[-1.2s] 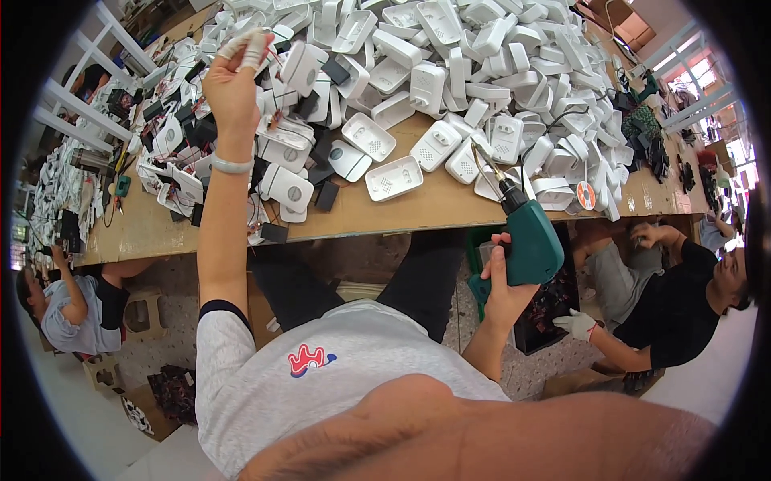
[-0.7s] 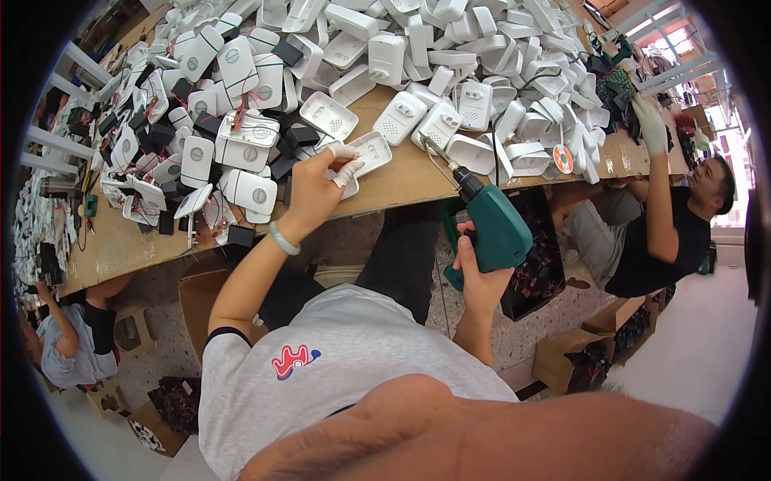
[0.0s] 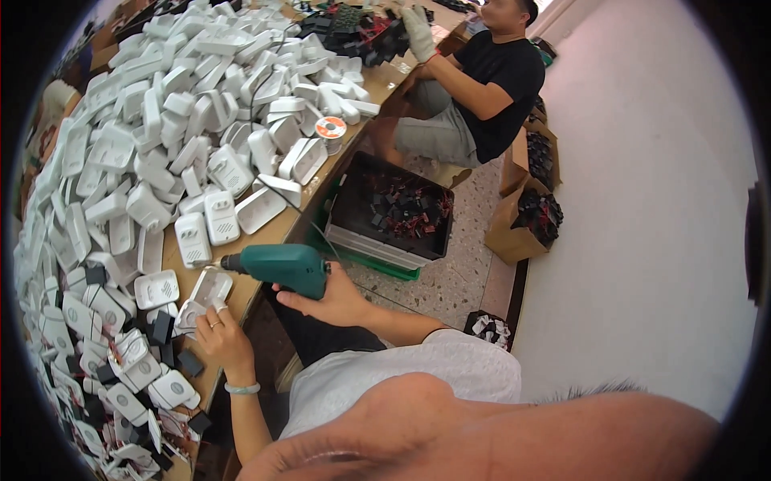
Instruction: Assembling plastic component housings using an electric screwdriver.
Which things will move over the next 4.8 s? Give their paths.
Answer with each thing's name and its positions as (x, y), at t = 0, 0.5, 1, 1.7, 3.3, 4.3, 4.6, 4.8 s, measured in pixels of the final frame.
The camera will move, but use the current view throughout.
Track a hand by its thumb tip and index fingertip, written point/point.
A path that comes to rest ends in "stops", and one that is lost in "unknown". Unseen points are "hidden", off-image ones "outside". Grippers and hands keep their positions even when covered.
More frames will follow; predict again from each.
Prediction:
green electric soldering gun: (283, 266) (291, 246) (284, 240) (287, 239) (284, 314) (252, 298) stops
white plastic housing shell: (211, 290) (207, 264) (206, 259) (209, 255) (170, 333) (179, 294) stops
left hand: (221, 309)/(216, 306) (207, 290)/(201, 288) (208, 293)/(200, 291) (201, 288)/(192, 287) (191, 328)/(182, 328) (193, 301)/(186, 297) stops
right hand: (281, 295)/(281, 283) (289, 275)/(288, 262) (281, 268)/(279, 253) (282, 267)/(282, 257) (278, 338)/(280, 326) (252, 315)/(260, 306) stops

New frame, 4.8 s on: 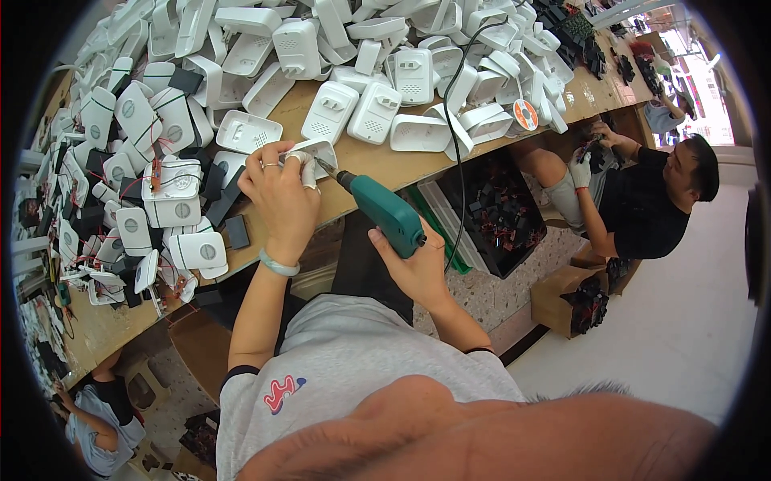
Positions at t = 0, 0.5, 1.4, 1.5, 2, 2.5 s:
green electric soldering gun: (387, 213) (387, 214) (389, 211) (389, 211) (402, 220) (429, 229)
right hand: (375, 231)/(389, 225) (374, 234)/(389, 227) (375, 232)/(390, 223) (376, 232)/(390, 222) (386, 244)/(394, 232) (403, 250)/(408, 236)

